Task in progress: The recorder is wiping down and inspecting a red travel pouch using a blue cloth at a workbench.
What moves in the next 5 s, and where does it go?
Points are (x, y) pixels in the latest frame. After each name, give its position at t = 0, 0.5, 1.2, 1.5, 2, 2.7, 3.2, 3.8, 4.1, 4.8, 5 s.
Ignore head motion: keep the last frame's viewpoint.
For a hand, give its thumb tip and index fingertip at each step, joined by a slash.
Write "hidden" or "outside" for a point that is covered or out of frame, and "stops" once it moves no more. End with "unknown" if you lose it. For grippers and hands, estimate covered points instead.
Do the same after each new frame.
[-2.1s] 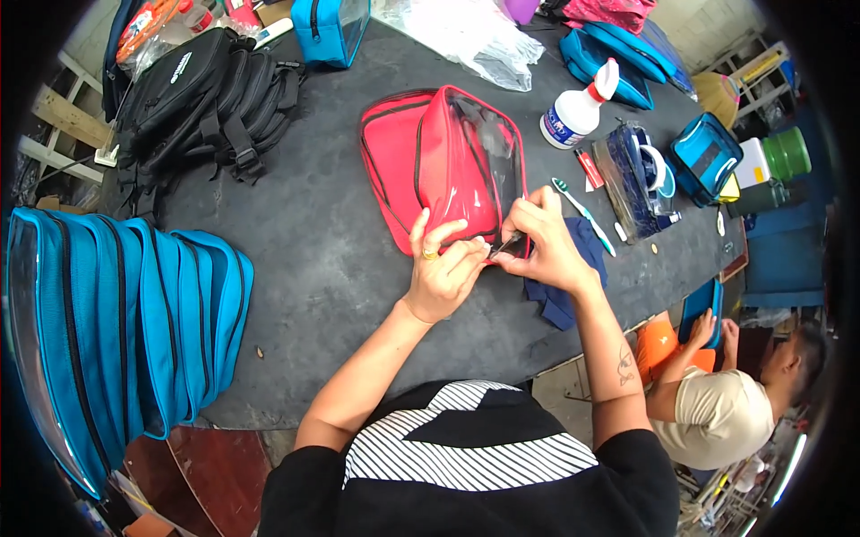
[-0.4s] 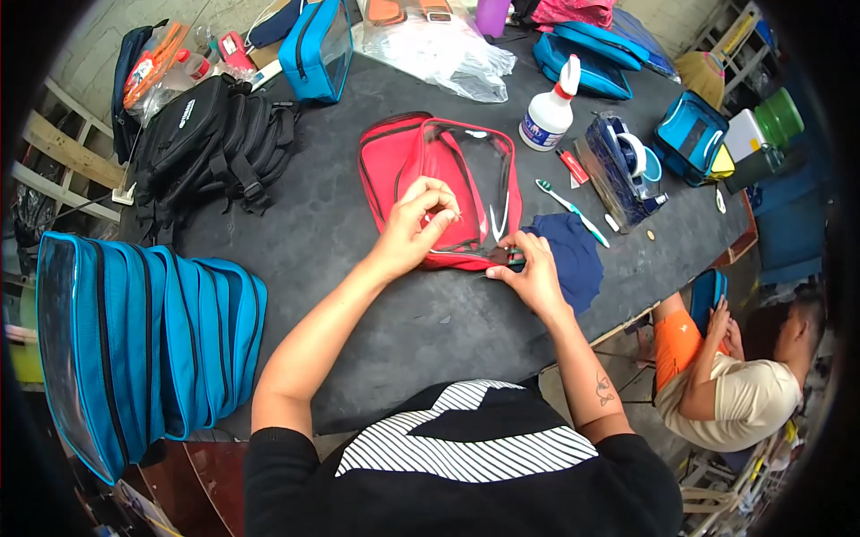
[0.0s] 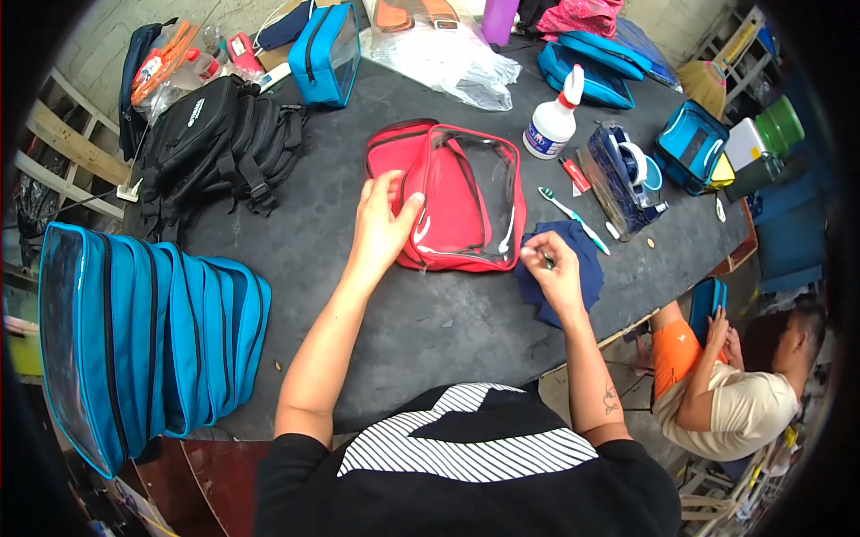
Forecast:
red travel pouch with clear panel: (447, 196) (478, 147) (417, 184) (423, 167) (420, 179) (422, 152) (394, 142) (465, 147) (445, 159) (471, 167) (453, 136)
small green thread snips: (547, 259) (583, 272) (558, 223) (560, 198) (611, 219) stops
left hand: (416, 198)/(397, 171) (399, 208)/(396, 169) (419, 190)/(416, 165) (416, 187)/(428, 151) (422, 185)/(420, 197) (397, 173)/(390, 192) (466, 156)/(454, 112) (459, 136)/(425, 75) (442, 98)/(423, 118) (348, 108)/(405, 129) (360, 107)/(385, 126)
right hand: (528, 259)/(528, 250) (523, 241)/(532, 206) (536, 219)/(553, 203) (541, 201)/(553, 176) (457, 180)/(489, 166) (508, 180)/(521, 155) (468, 141)/(497, 81) (510, 134)/(536, 77) (475, 130)/(497, 138) (532, 94)/(518, 96) (542, 65)/(525, 64)

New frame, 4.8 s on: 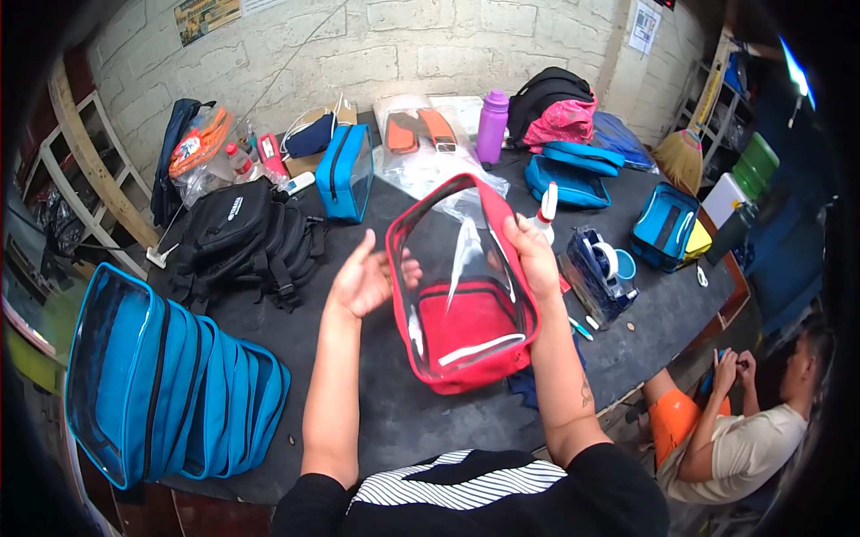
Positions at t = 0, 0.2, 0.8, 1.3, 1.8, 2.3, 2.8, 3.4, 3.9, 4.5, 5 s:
red travel pouch with clear panel: (461, 285) (447, 259) (465, 286) (457, 300) (462, 252) (454, 266) (453, 289) (466, 285) (438, 252) (460, 270) (464, 262)
left hand: (365, 231)/(410, 251) (375, 230)/(394, 248) (442, 257)/(427, 239) (428, 254)/(409, 263) (405, 254)/(434, 271) (403, 227)/(429, 234) (406, 238)/(418, 239) (406, 258)/(438, 262) (367, 226)/(393, 225) (408, 251)/(425, 240) (437, 265)/(444, 249)
right hand: (506, 223)/(497, 225) (512, 199)/(501, 199) (450, 260)/(465, 235) (482, 265)/(487, 260) (537, 226)/(524, 208) (499, 216)/(513, 187) (510, 232)/(509, 214) (538, 202)/(541, 198) (507, 242)/(488, 229) (519, 237)/(502, 233) (467, 289)/(478, 274)

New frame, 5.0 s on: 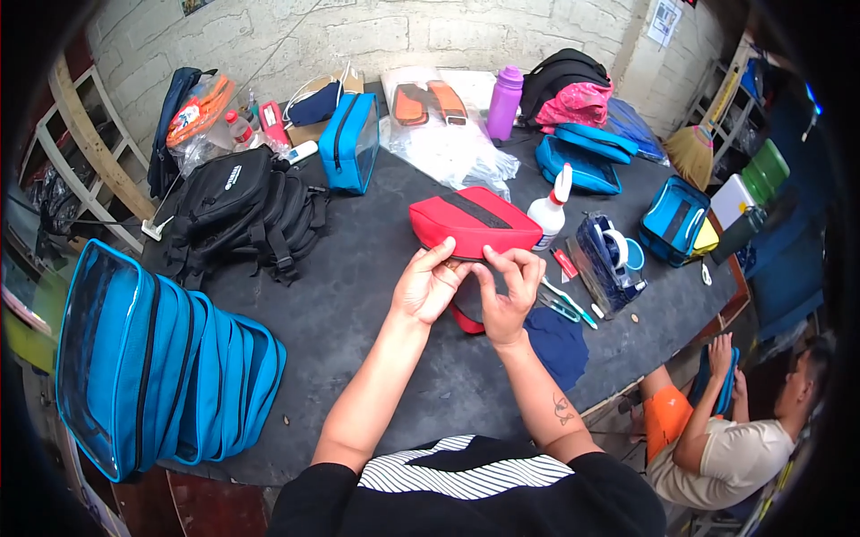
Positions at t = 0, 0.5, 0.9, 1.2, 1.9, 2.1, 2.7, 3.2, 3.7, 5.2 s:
red travel pouch with clear panel: (474, 239) (463, 239) (461, 247) (458, 234) (460, 220) (456, 221) (458, 264) (470, 240) (458, 273) (439, 267)
left hand: (446, 240)/(454, 223) (418, 249)/(435, 232) (379, 233)/(405, 202) (415, 247)/(424, 209) (434, 226)/(437, 207) (432, 227)/(433, 210) (408, 247)/(413, 235) (451, 290)/(461, 260) (412, 276)/(419, 252) (341, 290)/(358, 277)
right hand: (477, 268)/(489, 253) (518, 266)/(471, 299) (511, 267)/(513, 230) (515, 246)/(504, 217) (501, 205)/(505, 208) (499, 202)/(500, 208) (413, 300)/(424, 287) (494, 202)/(503, 210) (492, 187)/(502, 194) (532, 235)/(504, 233)

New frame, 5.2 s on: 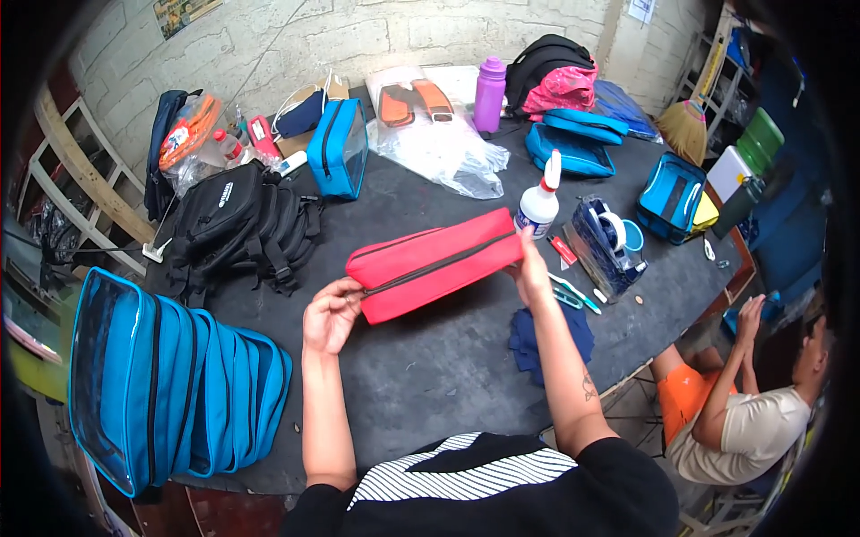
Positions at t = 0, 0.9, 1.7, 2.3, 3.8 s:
red travel pouch with clear panel: (435, 266) (391, 319) (420, 251) (422, 220) (437, 278)
left hand: (340, 297)/(355, 283) (401, 316)/(417, 295) (418, 278)/(432, 255) (418, 197)/(398, 169) (394, 293)/(396, 280)
right hand: (527, 226)/(498, 227) (438, 259)/(437, 225) (462, 246)/(448, 220) (474, 242)/(477, 237) (487, 188)/(490, 184)

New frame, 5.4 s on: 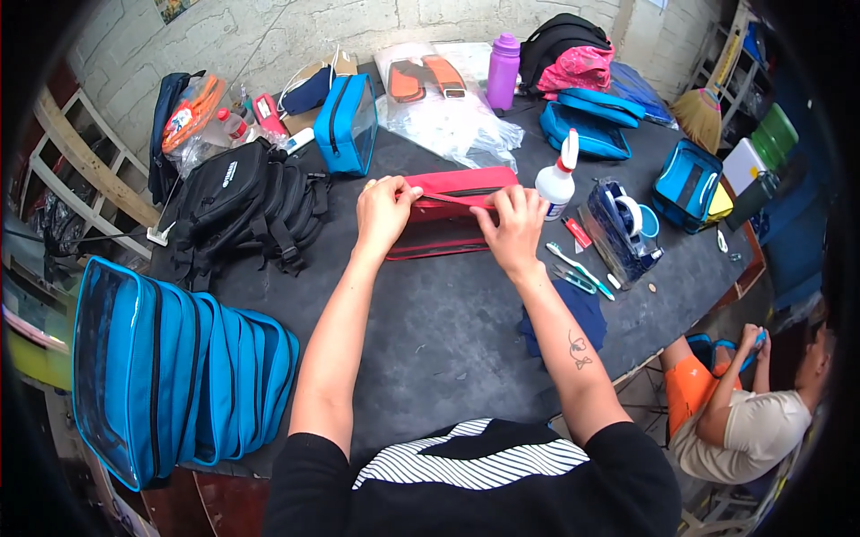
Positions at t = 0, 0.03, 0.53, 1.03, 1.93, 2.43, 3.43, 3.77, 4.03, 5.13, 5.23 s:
red travel pouch with clear panel: (450, 212) (451, 211) (460, 214) (451, 213) (458, 186) (470, 196) (451, 212) (462, 198) (444, 210) (453, 212) (452, 211)
left hand: (419, 192)/(407, 196) (420, 192)/(407, 196) (419, 207)/(413, 207) (344, 211)/(352, 187) (429, 211)/(415, 180) (459, 185)/(451, 187) (437, 214)/(431, 196) (420, 234)/(398, 194) (414, 248)/(357, 215) (408, 207)/(399, 207) (406, 213)/(406, 208)
right hand: (475, 212)/(492, 200) (476, 210)/(494, 199) (513, 194)/(511, 187) (547, 176)/(520, 167) (518, 207)/(541, 190) (479, 188)/(495, 179) (500, 176)/(501, 167) (507, 162)/(502, 154) (415, 250)/(403, 223) (493, 196)/(504, 192) (505, 191)/(509, 186)

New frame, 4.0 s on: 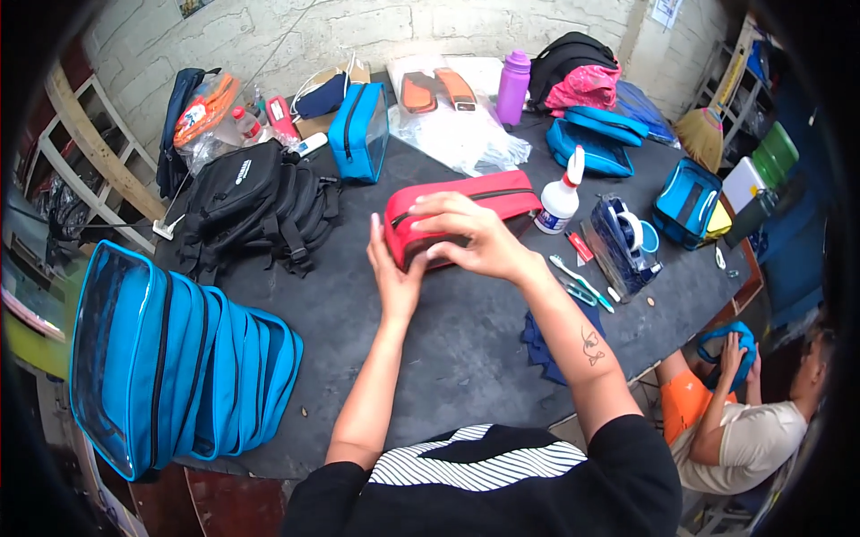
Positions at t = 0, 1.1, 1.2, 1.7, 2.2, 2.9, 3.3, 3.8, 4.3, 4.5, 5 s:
red travel pouch with clear panel: (460, 217) (467, 221) (466, 220) (469, 221) (462, 204) (466, 201) (458, 229) (461, 239) (457, 244) (461, 243) (458, 220)
left hand: (427, 253)/(374, 218) (424, 213)/(414, 212) (421, 218)/(421, 214) (418, 269)/(397, 225) (392, 224)/(388, 209) (398, 226)/(392, 210) (440, 265)/(433, 259) (455, 277)/(451, 268) (414, 268)/(404, 244) (379, 256)/(391, 252) (415, 230)/(397, 192)
right hand: (432, 253)/(423, 226) (506, 207)/(517, 204) (517, 204)/(522, 198) (557, 229)/(542, 220) (540, 216)/(527, 203) (545, 222)/(537, 202) (487, 259)/(493, 244) (469, 271)/(464, 262) (528, 261)/(540, 230) (520, 261)/(521, 252) (512, 222)/(523, 191)

